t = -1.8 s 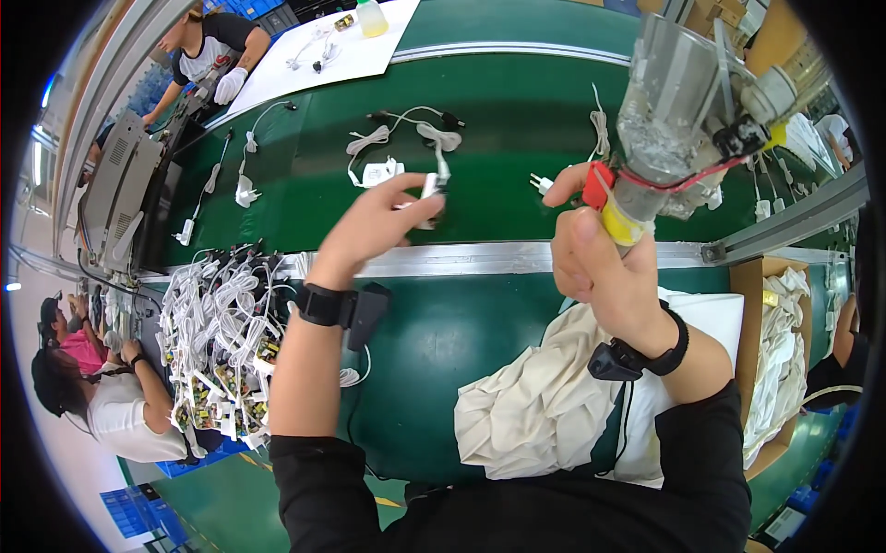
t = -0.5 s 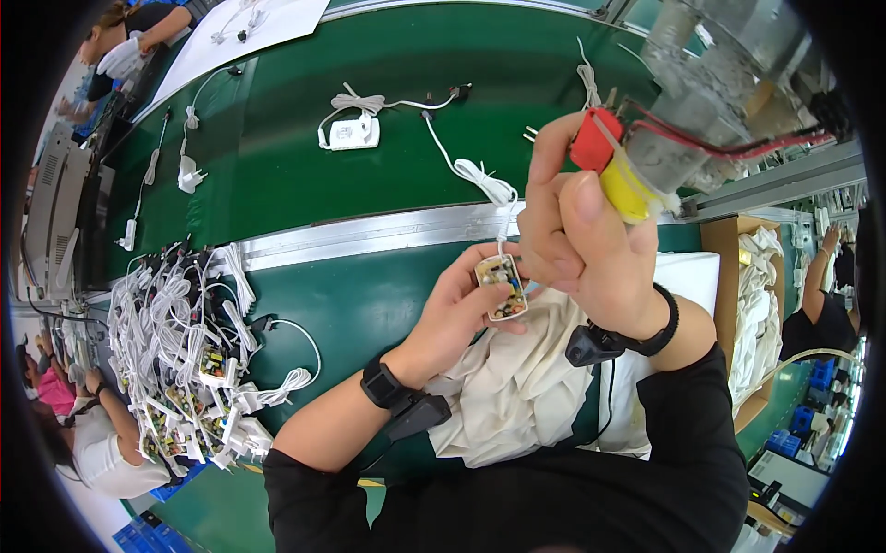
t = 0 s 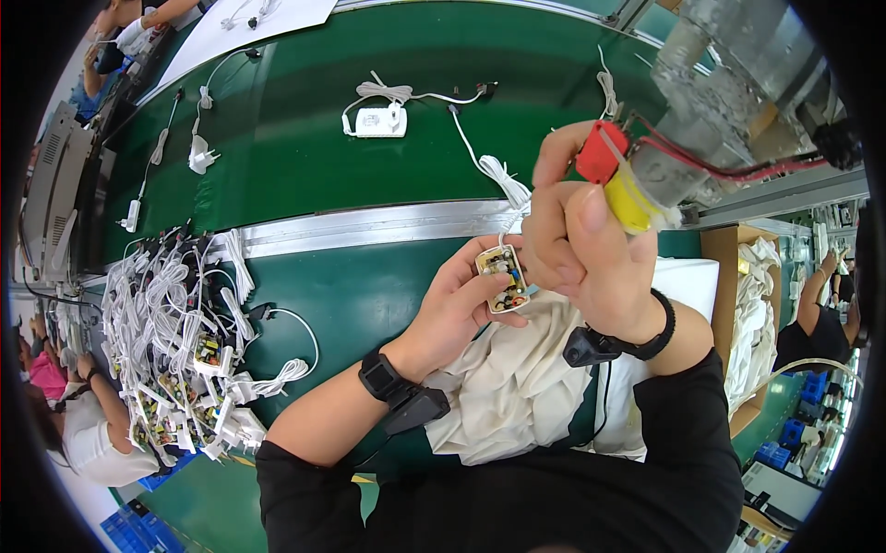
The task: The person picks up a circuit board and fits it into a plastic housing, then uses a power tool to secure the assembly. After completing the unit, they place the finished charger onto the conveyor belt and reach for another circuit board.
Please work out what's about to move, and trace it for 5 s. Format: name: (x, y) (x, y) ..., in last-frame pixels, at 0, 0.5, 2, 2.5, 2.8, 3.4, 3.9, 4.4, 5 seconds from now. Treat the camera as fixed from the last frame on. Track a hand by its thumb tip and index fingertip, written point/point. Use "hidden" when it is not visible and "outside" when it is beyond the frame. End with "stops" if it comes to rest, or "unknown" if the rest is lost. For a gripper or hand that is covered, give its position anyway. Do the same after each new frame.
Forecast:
glue dispenser with red trigger: (660, 171) (656, 182) hidden (663, 146) (655, 150) (663, 178) (665, 174) (657, 180) (664, 175)
white corded charger: (379, 122) (379, 122) (416, 149) (511, 315) (516, 302) (495, 280) (499, 275) hidden hidden
left hand: (503, 275)/(518, 241) (504, 264)/(533, 243) (446, 147)/(418, 142) (519, 298)/(527, 265) (524, 300)/(534, 264) (504, 273)/(517, 241) (498, 260)/(521, 237) unknown
right hand: (592, 193)/(551, 172) (594, 211)/(540, 185) unknown

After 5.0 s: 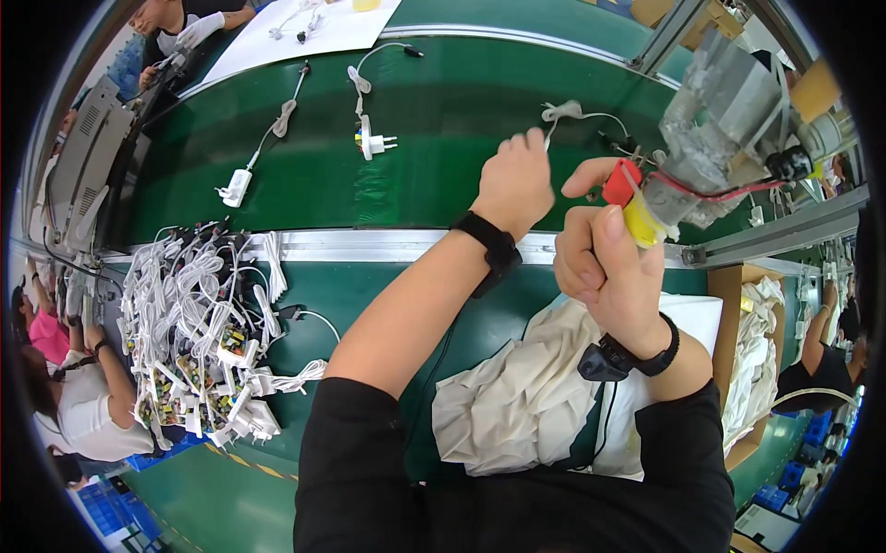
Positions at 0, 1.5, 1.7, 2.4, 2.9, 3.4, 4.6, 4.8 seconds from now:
glue dispenser with red trigger: (663, 200) (650, 194) (651, 193) (649, 218) (641, 228) (652, 218) (658, 188) (656, 196)
white corded charger: (368, 141) (549, 314) (550, 315) (527, 298) (535, 308) (521, 99) (558, 171) (558, 171)
white corded charger: (237, 187) (237, 187) (237, 187) (237, 187) (237, 187) (237, 187) (544, 320) (540, 314)
left hand: (556, 179)/(550, 155) (544, 330)/(555, 297) (544, 331)/(555, 297) (524, 302)/(538, 271) (525, 300)/(548, 277) (549, 147)/(546, 116) (543, 328)/(553, 294) unknown
right hand: (617, 200)/(572, 187) (600, 193)/(570, 189) (602, 195)/(571, 189) (599, 226)/(569, 211) (591, 248)/(549, 212) (611, 224)/(564, 201) (612, 182)/(575, 182) (608, 195)/(578, 194)

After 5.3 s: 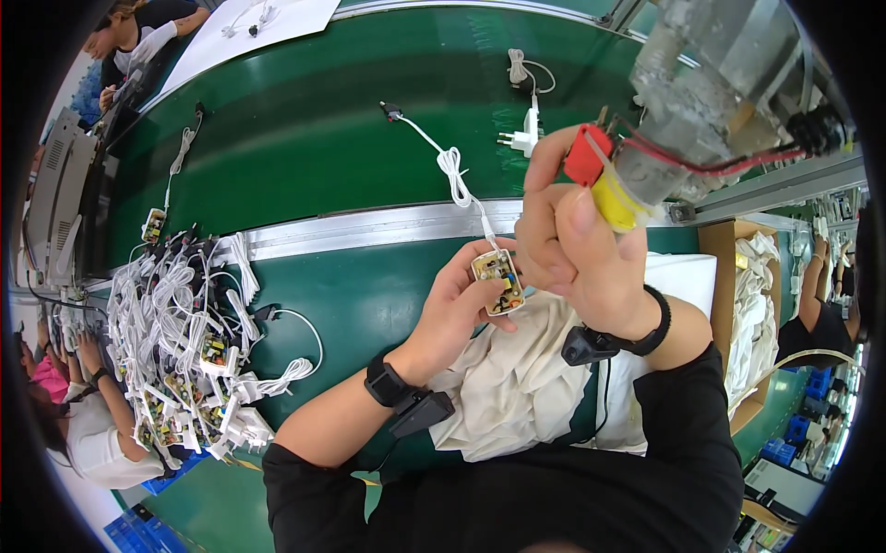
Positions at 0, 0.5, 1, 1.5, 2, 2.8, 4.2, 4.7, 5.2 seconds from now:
glue dispenser with red trigger: (642, 177) (647, 177) (636, 191) (655, 181) (655, 164) (651, 142) (631, 148) (636, 156) (633, 185)
white corded charger: (498, 282) (504, 284) (512, 288) (484, 217) (448, 139) stops
white corded charger: hidden hidden hidden hidden hidden (109, 440) (499, 298) (496, 302) (473, 289)
left hand: (499, 281)/(511, 246) (504, 277)/(519, 245) (508, 277)/(528, 252) (499, 106)/(498, 81) (243, 269)/(219, 245) (108, 425)/(107, 412) (517, 311)/(525, 268) (518, 315)/(529, 269) (492, 288)/(506, 246)
right hand: (582, 193)/(532, 172) (587, 193)/(536, 170) (584, 221)/(525, 175) (593, 188)/(530, 168) (588, 160)/(534, 153) (583, 146)/(538, 142) (534, 169)/(527, 161) (564, 155)/(535, 158) (557, 189)/(521, 188)

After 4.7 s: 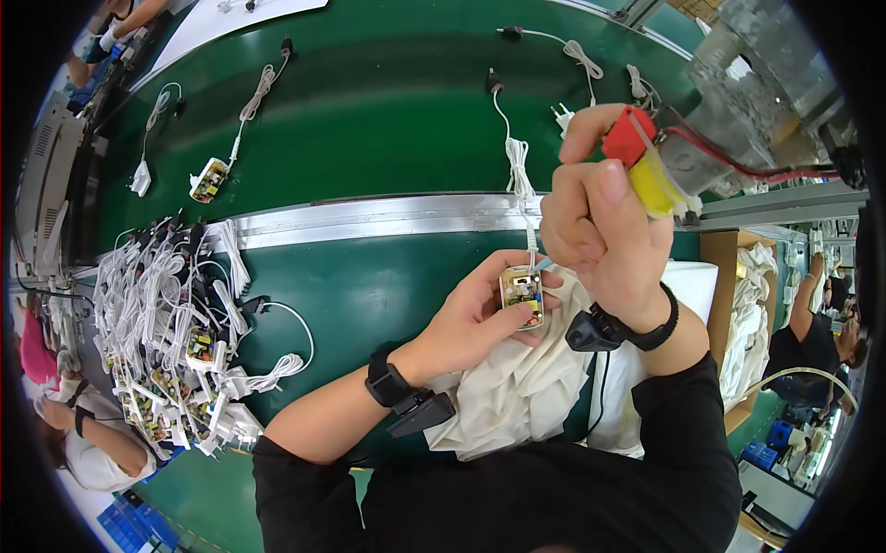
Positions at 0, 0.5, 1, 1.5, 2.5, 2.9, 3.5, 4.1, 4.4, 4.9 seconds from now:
glue dispenser with red trigger: (680, 163) (679, 192) (679, 203) (686, 199) (682, 155) (671, 161) (678, 173) (680, 200) (672, 216) (688, 212)
white corded charger: (522, 297) (500, 283) (508, 284) (520, 244) (531, 152) stops
white corded charger: (209, 180) (209, 180) (209, 180) (209, 180) (477, 256) (513, 307) (510, 306) (489, 290) (499, 292) (507, 261)
left hand: (531, 308)/(542, 262) (504, 280)/(520, 237) (508, 272)/(530, 237) (530, 234)/(541, 200) (460, 226)/(467, 203) (523, 303)/(531, 265) (523, 304)/(533, 264) (504, 285)/(519, 250) (502, 272)/(526, 248) (524, 250)/(537, 225)
right hand: (614, 154)/(575, 152) (610, 188)/(560, 181) (615, 222)/(553, 184) (625, 208)/(549, 166) (607, 148)/(561, 139) (596, 155)/(559, 153) (615, 173)/(565, 168) (588, 214)/(550, 190) (609, 246)/(550, 208) (619, 229)/(539, 192)

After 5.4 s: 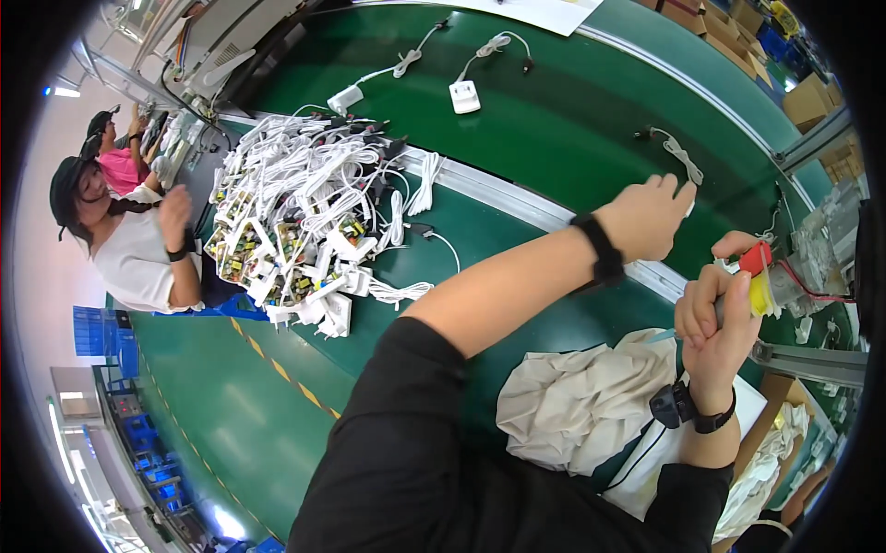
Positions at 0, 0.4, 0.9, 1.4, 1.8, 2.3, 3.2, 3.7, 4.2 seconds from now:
glue dispenser with red trigger: (785, 286) (781, 281) (778, 277) (774, 278) stops
white corded charger: (688, 207) (694, 237) (694, 237) (694, 237) (694, 237) hidden hidden hidden hidden
white corded charger: hidden hidden hidden hidden hidden (241, 295) (494, 98) (687, 97) (666, 272)
white corded charger: (334, 315) (334, 315) (334, 315) (334, 315) (374, 331) (445, 257) stops
left hand: (660, 233)/(673, 203) (382, 235)/(381, 208) (261, 292)/(254, 276) (331, 317)/(299, 303) (386, 340)/(353, 331) (215, 300)/(250, 256) (460, 80)/(505, 60) (677, 54)/(690, 45) (653, 264)/(661, 249)

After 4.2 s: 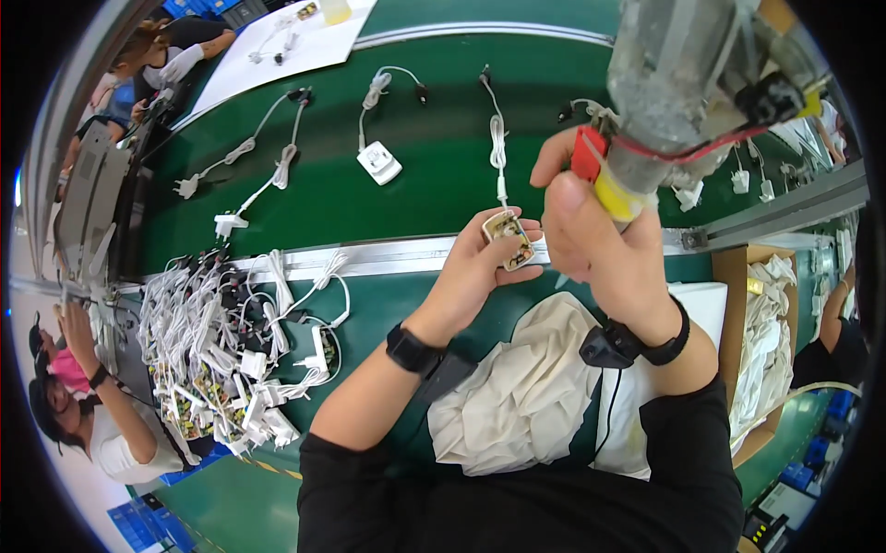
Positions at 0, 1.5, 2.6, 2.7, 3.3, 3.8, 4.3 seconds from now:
glue dispenser with red trigger: (638, 166) (616, 167) (592, 158) (603, 159) (625, 150) (607, 137) (593, 134)
white corded charger: (508, 241) (491, 261) hidden hidden (520, 177) hidden hidden
white corded charger: (378, 163) (378, 163) (378, 163) (378, 163) (446, 164) (480, 292) (469, 282)
left hand: (516, 229)/(520, 208) (513, 268)/(529, 238) (560, 195)/(558, 160) (562, 170)/(543, 132) (480, 171)/(464, 164) (523, 300)/(532, 263) (518, 298)/(528, 260)
right hand: (562, 172)/(547, 172) (541, 179)/(536, 176) (510, 172)/(484, 148) (521, 165)/(496, 149) (542, 156)/(516, 147) (517, 148)/(510, 149) (514, 135)/(503, 144)

